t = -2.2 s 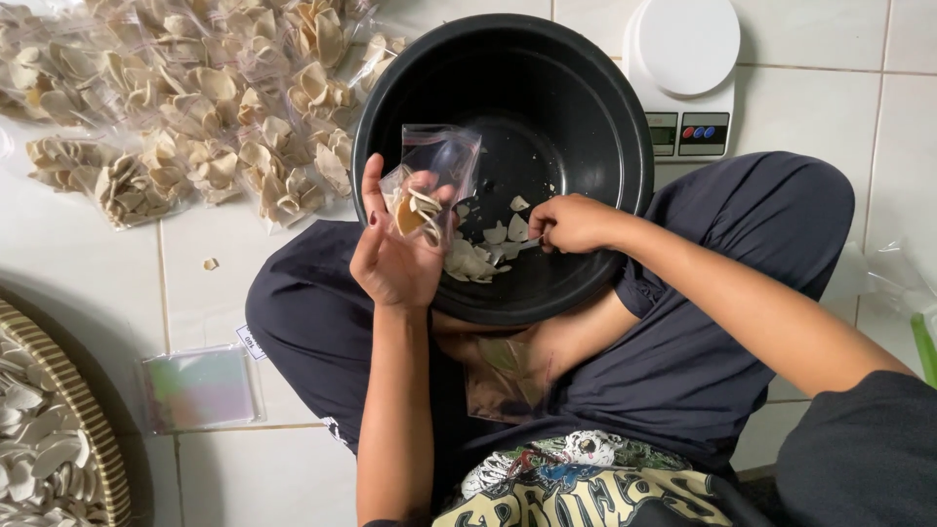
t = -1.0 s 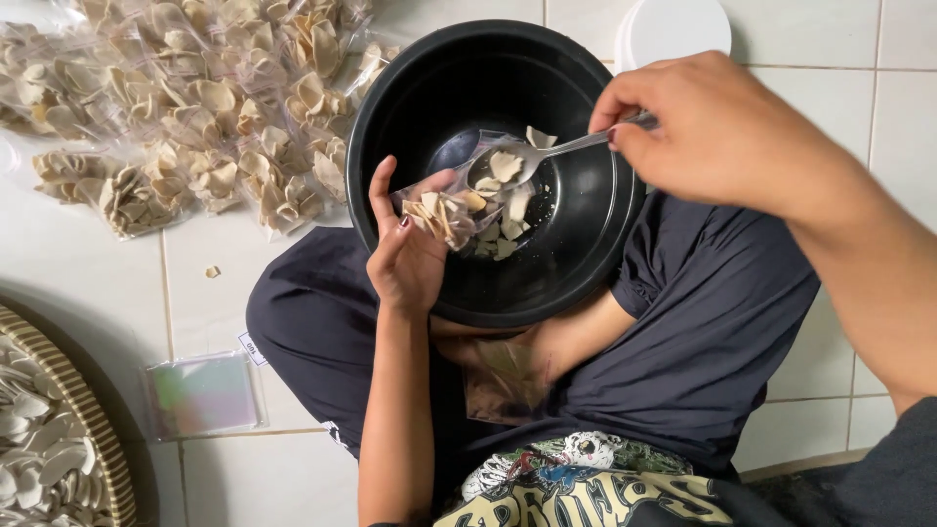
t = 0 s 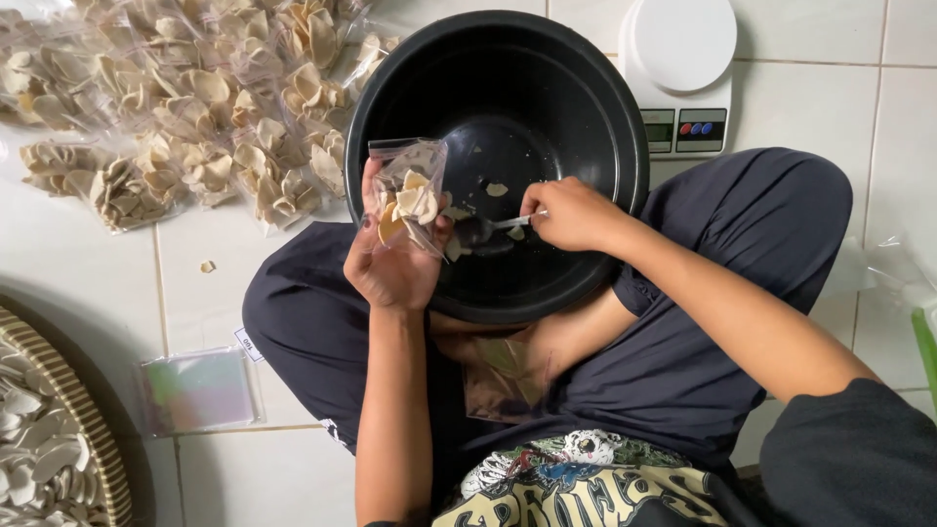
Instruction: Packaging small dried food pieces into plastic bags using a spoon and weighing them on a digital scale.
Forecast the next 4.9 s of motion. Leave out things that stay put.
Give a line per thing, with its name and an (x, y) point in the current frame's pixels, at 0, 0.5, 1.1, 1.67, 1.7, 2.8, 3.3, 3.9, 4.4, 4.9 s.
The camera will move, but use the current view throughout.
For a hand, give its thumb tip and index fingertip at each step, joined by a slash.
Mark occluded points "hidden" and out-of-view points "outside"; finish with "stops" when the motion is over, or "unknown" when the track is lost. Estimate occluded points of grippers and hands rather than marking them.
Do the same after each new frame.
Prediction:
metal spoon: (501, 224) (493, 199) (522, 242) (581, 160) (575, 156) (509, 133) (519, 201) (548, 168) (502, 236) (510, 230)
clear zip bag of dried chips: (407, 198) (410, 179) (419, 178) (439, 191) (443, 190) (407, 179) (410, 185) (411, 185) (411, 184) (406, 175)
left hand: (369, 215)/(370, 158) (356, 224)/(356, 160) (357, 222)/(354, 158) (391, 224)/(370, 157) (393, 224)/(373, 156) (374, 219)/(376, 161) (376, 214)/(374, 165) (380, 218)/(378, 169) (379, 215)/(366, 164) (380, 208)/(367, 159)
right hand: (536, 219)/(530, 222) (523, 198)/(509, 200) (560, 228)/(545, 234) (662, 144)/(632, 147) (658, 140)/(628, 142) (551, 138)/(538, 133) (548, 175)/(545, 184) (597, 144)/(577, 143) (535, 234)/(522, 236) (545, 218)/(531, 222)

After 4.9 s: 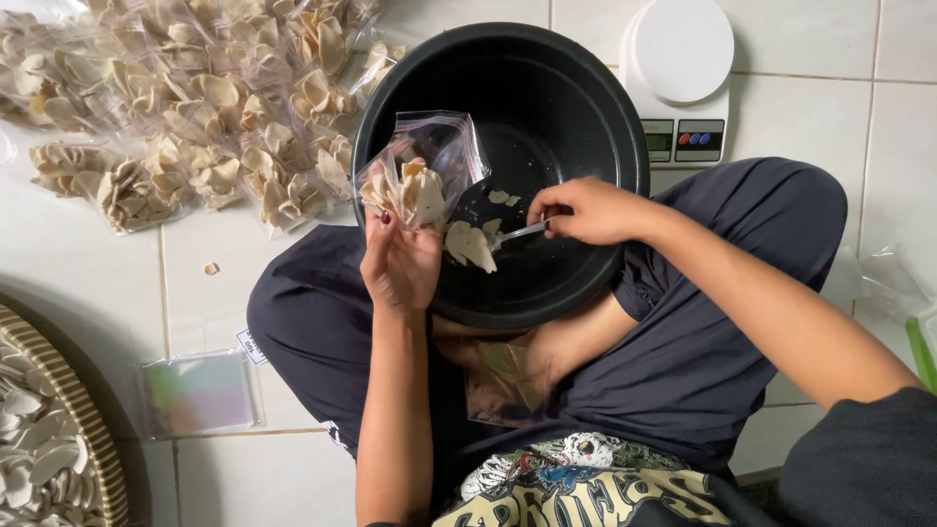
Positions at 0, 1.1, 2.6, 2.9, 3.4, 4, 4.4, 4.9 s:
metal spoon: (515, 234) (511, 146) (496, 173) (495, 219) (516, 177) (529, 248) (541, 237) (535, 150)
clear zip bag of dried chips: (416, 179) (437, 196) (416, 192) (416, 192) (416, 194) (416, 187) (418, 179) (437, 181)
left hand: (390, 211)/(377, 162) (402, 223)/(423, 170) (371, 209)/(398, 167) (370, 208)/(390, 163) (371, 210)/(390, 164) (374, 209)/(388, 162) (380, 214)/(372, 158) (417, 222)/(397, 158)
right hand: (551, 222)/(536, 227) (619, 135)/(579, 139) (520, 171)/(510, 172) (521, 204)/(513, 209) (550, 172)/(539, 174) (563, 229)/(553, 237) (590, 216)/(575, 224) (615, 146)/(593, 140)

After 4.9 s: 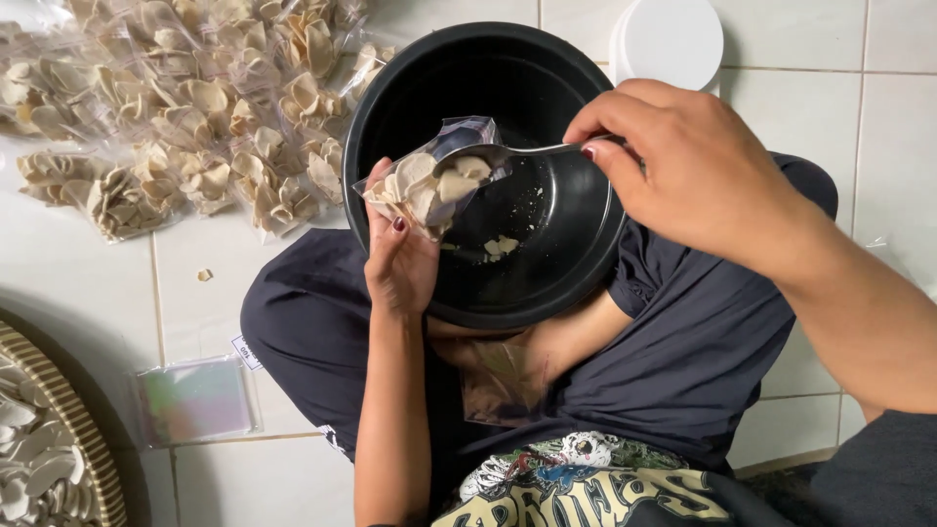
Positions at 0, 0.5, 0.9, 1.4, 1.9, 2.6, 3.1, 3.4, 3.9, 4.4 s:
metal spoon: (520, 151) (551, 219) (490, 183) (491, 167) (503, 243) (560, 207) (531, 93) (507, 174) (484, 198) (462, 221)
clear zip bag of dried chips: (425, 183) (411, 182) (406, 178) (397, 176) (397, 173) (413, 178) (402, 202) (419, 191) (448, 199) (677, 42)
left hand: (406, 225)/(386, 161) (377, 217)/(369, 162) (376, 218)/(370, 161) (352, 217)/(364, 159) (341, 217)/(363, 160) (365, 219)/(377, 160) (359, 208)/(407, 178) (378, 205)/(402, 174) (424, 216)/(412, 166) (405, 223)/(407, 170)
right hand: (598, 146)/(576, 140) (582, 198)/(581, 199) (522, 186)/(518, 185) (513, 178)/(509, 174) (532, 229)/(527, 233) (610, 185)/(595, 190) (606, 104)/(597, 100) (540, 206)/(523, 187) (466, 208)/(476, 163) (711, 7)/(727, 9)

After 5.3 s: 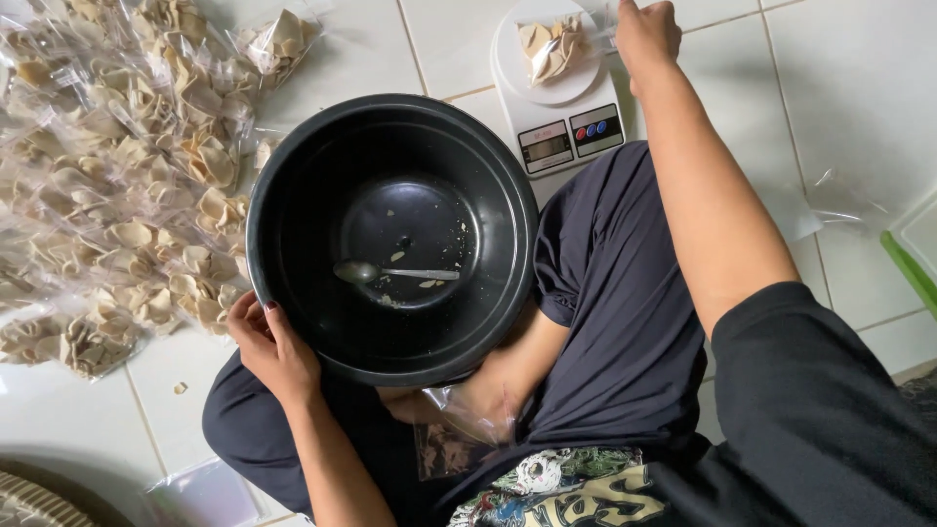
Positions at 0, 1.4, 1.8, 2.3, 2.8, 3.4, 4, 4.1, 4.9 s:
clear zip bag of dried chips: (550, 48) (483, 77) (291, 362) (123, 385) (149, 338) (136, 336) (166, 337) (162, 339) (152, 344)
left hand: (266, 305)/(258, 298) (247, 326)/(222, 319) (350, 377)/(274, 342) (158, 379)/(80, 403) (200, 333)/(105, 342) (225, 319)/(98, 320) (271, 259)/(167, 250) (270, 260)/(161, 250) (202, 285)/(101, 317)
right hand: outside/(636, 29) (522, 53)/(508, 54) (303, 378)/(293, 386) (452, 266)/(433, 247) (496, 251)/(483, 236) (496, 248)/(485, 235) (491, 251)/(481, 235) (490, 251)/(481, 237) (500, 233)/(513, 183)

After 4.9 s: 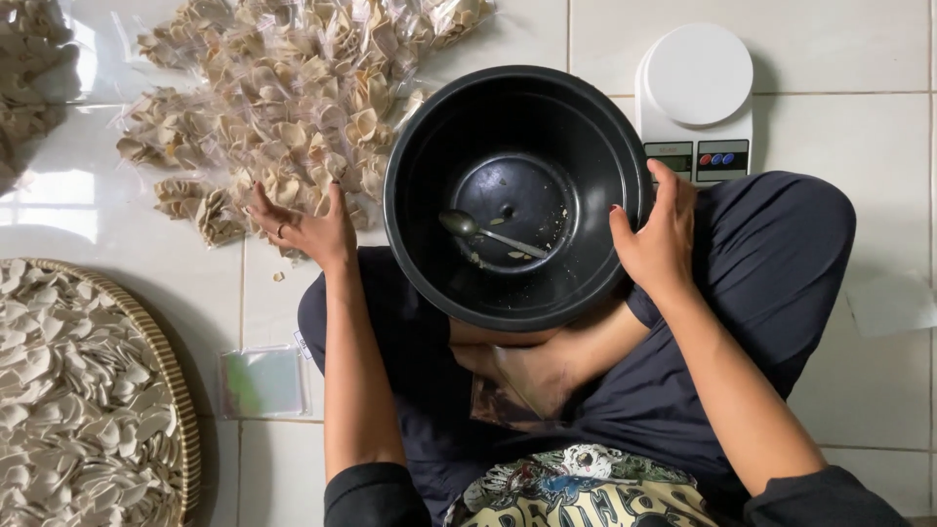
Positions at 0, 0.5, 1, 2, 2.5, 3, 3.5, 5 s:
clear zip bag of dried chips: (179, 199) (179, 199) (179, 199) (183, 201) (196, 209) (215, 220) stops
left hand: (338, 185)/(261, 181) (234, 238)/(254, 248) (245, 220)/(250, 222) (158, 201)/(155, 195) (177, 205)/(174, 191) (183, 189)/(143, 161) (212, 221)/(182, 200) (330, 193)/(248, 198)
right hand: (619, 210)/(653, 161) (619, 214)/(652, 168) (617, 216)/(642, 172) (605, 220)/(624, 176) (603, 219)/(622, 177) (606, 221)/(626, 178) (623, 233)/(626, 186) (620, 232)/(621, 187)

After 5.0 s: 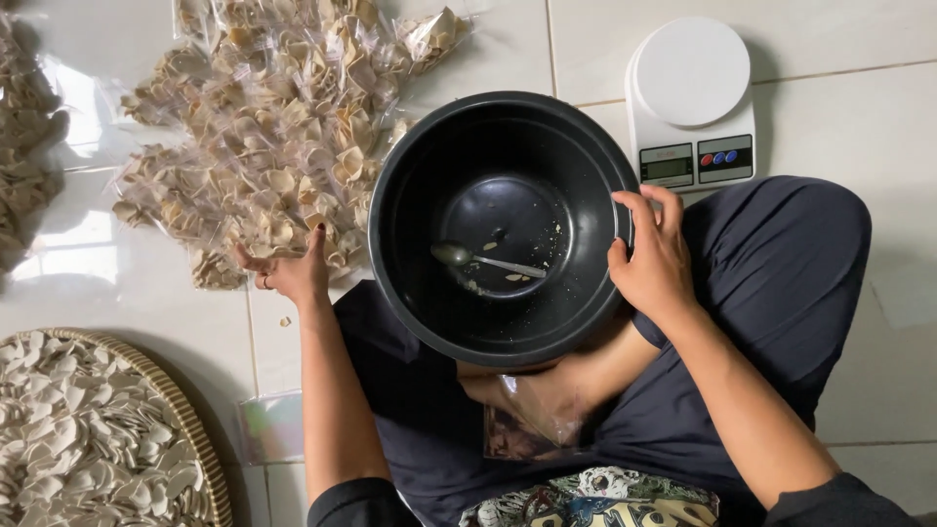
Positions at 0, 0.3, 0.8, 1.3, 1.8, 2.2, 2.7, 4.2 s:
clear zip bag of dried chips: (275, 246) (272, 251) (271, 257) (266, 259) (257, 253) (250, 254) (255, 252) (257, 242)
left hand: (321, 227)/(239, 244) (327, 226)/(233, 252) (334, 243)/(302, 249) (331, 234)/(301, 240) (318, 253)/(267, 252) (281, 264)/(229, 270) (269, 277)/(255, 278) (335, 224)/(234, 224)
right hand: (619, 243)/(616, 198) (616, 242)/(615, 197) (608, 242)/(616, 197) stops

